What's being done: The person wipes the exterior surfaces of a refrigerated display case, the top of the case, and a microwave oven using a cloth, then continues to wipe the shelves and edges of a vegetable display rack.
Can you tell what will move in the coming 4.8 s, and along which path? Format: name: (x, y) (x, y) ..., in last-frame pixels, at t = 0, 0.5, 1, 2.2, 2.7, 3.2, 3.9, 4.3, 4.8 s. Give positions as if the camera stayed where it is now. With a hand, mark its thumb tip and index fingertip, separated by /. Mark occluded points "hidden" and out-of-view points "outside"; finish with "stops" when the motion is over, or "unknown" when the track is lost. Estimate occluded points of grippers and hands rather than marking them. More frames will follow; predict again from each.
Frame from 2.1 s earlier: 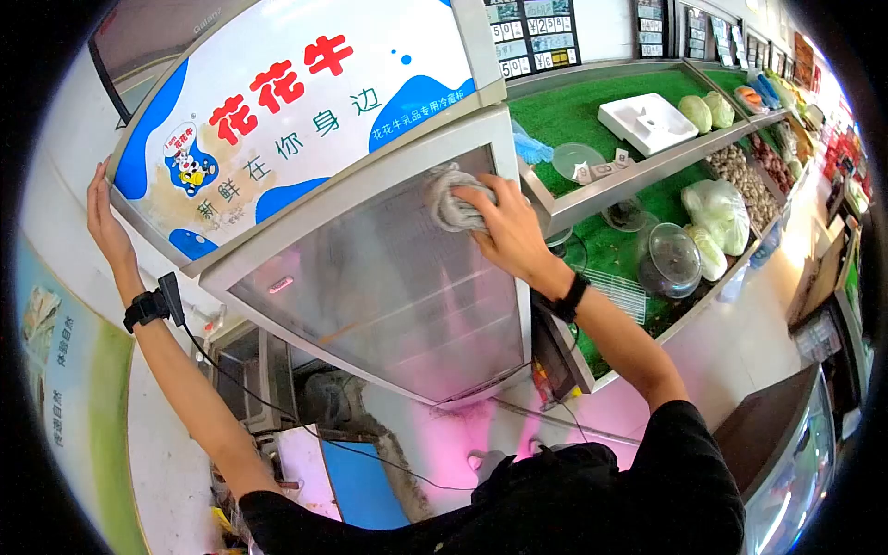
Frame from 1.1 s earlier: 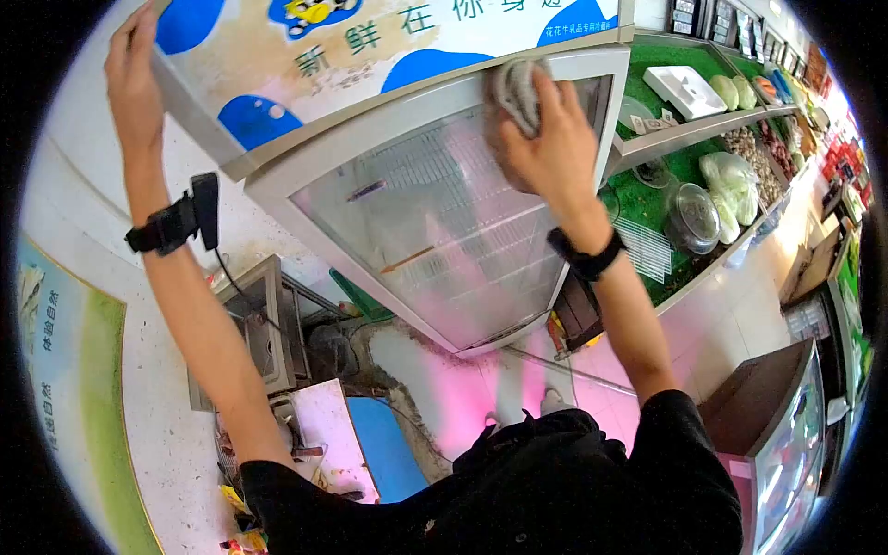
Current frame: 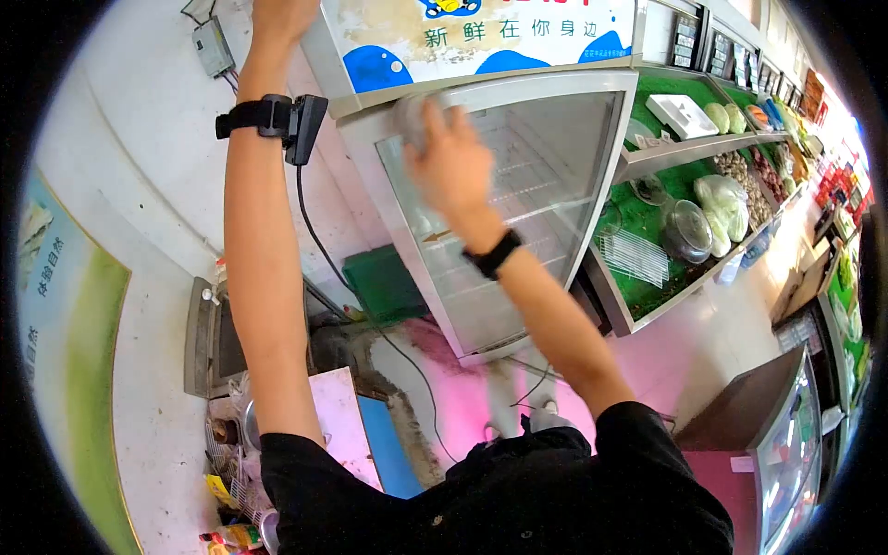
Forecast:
gray cleaning cloth: (420, 122) (388, 274) (456, 321) (507, 292) (546, 289) (529, 244) (555, 98) (565, 116) (510, 139)
left hand: outside (303, 243)/(286, 222) (411, 319)/(414, 311) (514, 292)/(498, 267) (548, 289)/(540, 256) (523, 245)/(497, 232) (418, 289)/(411, 275) (460, 283)/(458, 264) (421, 321)/(420, 309)
right hand: (410, 143)/(427, 101) (389, 254)/(390, 230) (487, 301)/(474, 270) (517, 294)/(505, 277) (560, 261)/(535, 266) (529, 248)/(525, 229) (559, 110)/(548, 77) (572, 109)/(568, 74) (515, 110)/(509, 78)

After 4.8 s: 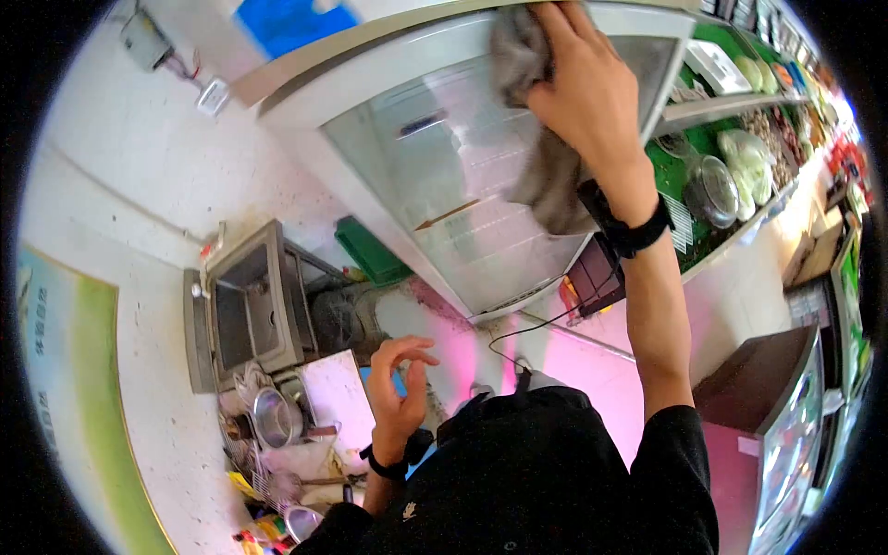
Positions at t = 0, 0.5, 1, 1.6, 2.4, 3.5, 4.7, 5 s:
gray cleaning cloth: (534, 104) (395, 161) (332, 307) (358, 350) (493, 295) (705, 140) (656, 120) (637, 135)
left hand: (420, 356)/(417, 339) (368, 394)/(367, 377) (307, 427)/(305, 413) (341, 332)/(349, 314) (411, 253)/(433, 241) (648, 205)/(636, 196) (594, 227)/(589, 216) (587, 248)/(590, 245)
right hand: (542, 59)/(530, 8) (417, 111)/(379, 36) (323, 277)/(312, 257) (373, 365)/(342, 336) (556, 297)/(550, 285) (716, 80)/(707, 60) (627, 50)/(622, 14) (603, 56)/(599, 12)

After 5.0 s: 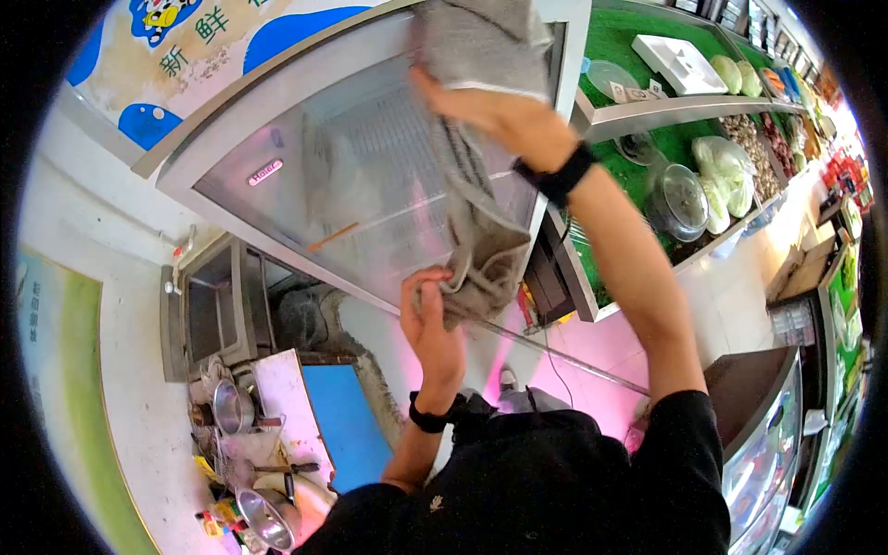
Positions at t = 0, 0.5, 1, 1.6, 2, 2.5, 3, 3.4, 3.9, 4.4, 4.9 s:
gray cleaning cloth: (472, 153) (393, 157) (289, 204) (243, 258) (222, 289) (210, 305) (265, 372) (334, 334) (455, 278) (650, 71) (589, 75)
left hand: (423, 279)/(435, 274) (383, 292)/(393, 290) (283, 328)/(295, 323) (229, 334)/(239, 327) (214, 366)/(225, 360) (206, 395)/(216, 389) (222, 385)/(230, 380) (344, 342)/(330, 312) (414, 253)/(450, 241) (390, 325)/(379, 301) (420, 283)/(407, 260)
right hand: (417, 72)/(412, 20) (350, 102)/(335, 46) (295, 129)/(275, 85) (219, 173)/(226, 140) (204, 183)/(187, 151) (189, 238)/(187, 202) (281, 308)/(274, 315) (338, 332)/(334, 323) (448, 335)/(495, 251) (696, 80)/(690, 47) (596, 93)/(608, 47)

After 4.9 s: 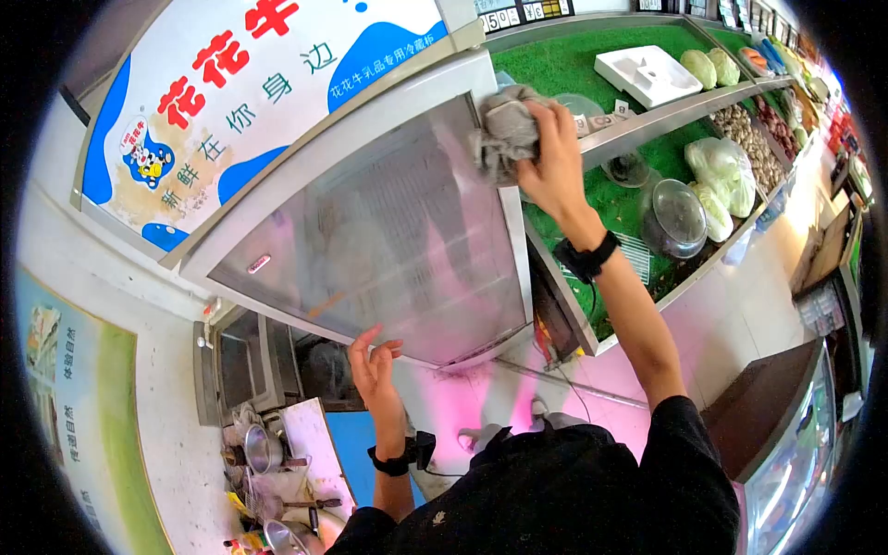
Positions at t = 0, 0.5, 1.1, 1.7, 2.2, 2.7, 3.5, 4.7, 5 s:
gray cleaning cloth: (508, 133) (485, 95) (459, 108) (440, 129) (447, 300) (484, 319) (463, 217) (464, 218) (447, 235)
left hand: (384, 344)/(375, 326) (402, 341)/(391, 323) (442, 335)/(433, 314) (380, 405)/(371, 394) (423, 288)/(424, 260) (434, 307)/(450, 286) (413, 212)/(425, 193) (396, 220)/(414, 196) (384, 229)/(402, 203)
right hand: (521, 148)/(519, 99) (501, 103)/(491, 49) (442, 149)/(430, 100) (446, 149)/(429, 116) (501, 260)/(477, 237) (561, 268)/(563, 261) (487, 98)/(487, 87) (457, 106)/(486, 113) (449, 109)/(475, 108)

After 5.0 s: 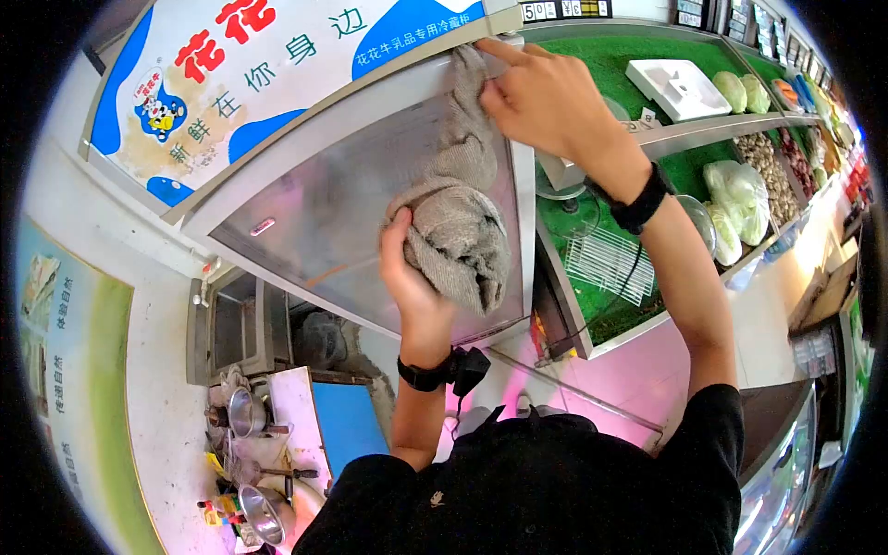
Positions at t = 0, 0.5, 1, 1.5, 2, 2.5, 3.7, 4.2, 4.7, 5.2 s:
gray cleaning cloth: (458, 219) (431, 233) (435, 259) (459, 303) (468, 92) (366, 135) (250, 274) (279, 337) (221, 250) (194, 258)
left hand: (394, 204)/(416, 181) (380, 228)/(399, 203) (383, 248)/(397, 216) (449, 290)/(437, 264) (305, 369)/(301, 329) (252, 375)/(260, 359) (244, 337)/(254, 315) (279, 337)/(282, 316) (245, 252)/(204, 245) (205, 243)/(167, 237)
right hand: (476, 91)/(502, 94) (411, 121)/(435, 120) (448, 143)/(467, 142) (455, 335)/(448, 276) (451, 112)/(479, 54) (354, 153)/(368, 97) (261, 289)/(239, 276) (287, 362)/(263, 317) (546, 28)/(565, 30) (529, 3)/outside

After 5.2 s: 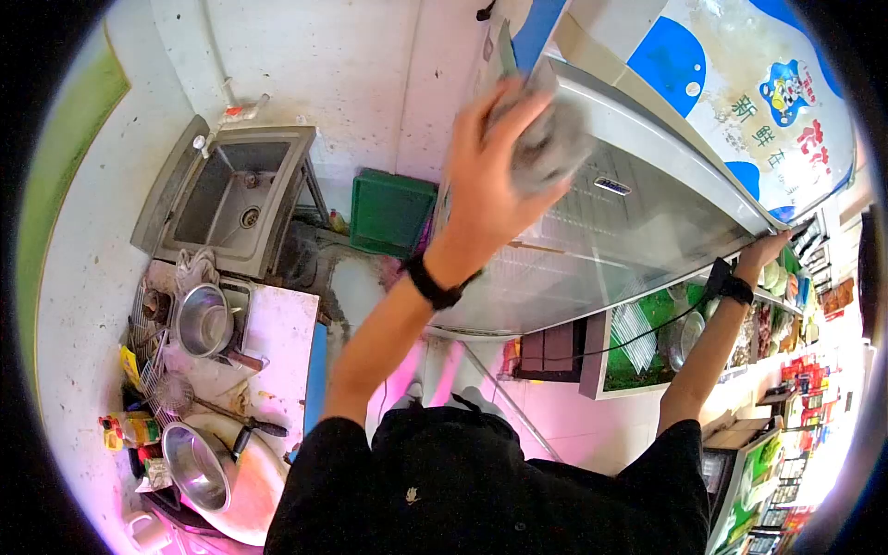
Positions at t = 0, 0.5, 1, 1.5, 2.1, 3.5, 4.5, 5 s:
gray cleaning cloth: (541, 136) (507, 168) (460, 233) (451, 259) (464, 257) (446, 257) (456, 250) (424, 241)
left hand: (570, 138)/(567, 68) (528, 169)/(508, 129) (482, 227)/(460, 203) (472, 251)/(461, 237) (479, 253)/(454, 234) (453, 256)/(446, 238) (463, 264)/(463, 233) (427, 236)/(427, 225)
right hand: (791, 224)/(783, 205) (774, 214)/(768, 208) (788, 239)/(770, 222) (776, 226)/(766, 219) (782, 205)/(772, 187) (784, 214)/(776, 205) (786, 230)/(779, 227) (786, 241)/(781, 237)

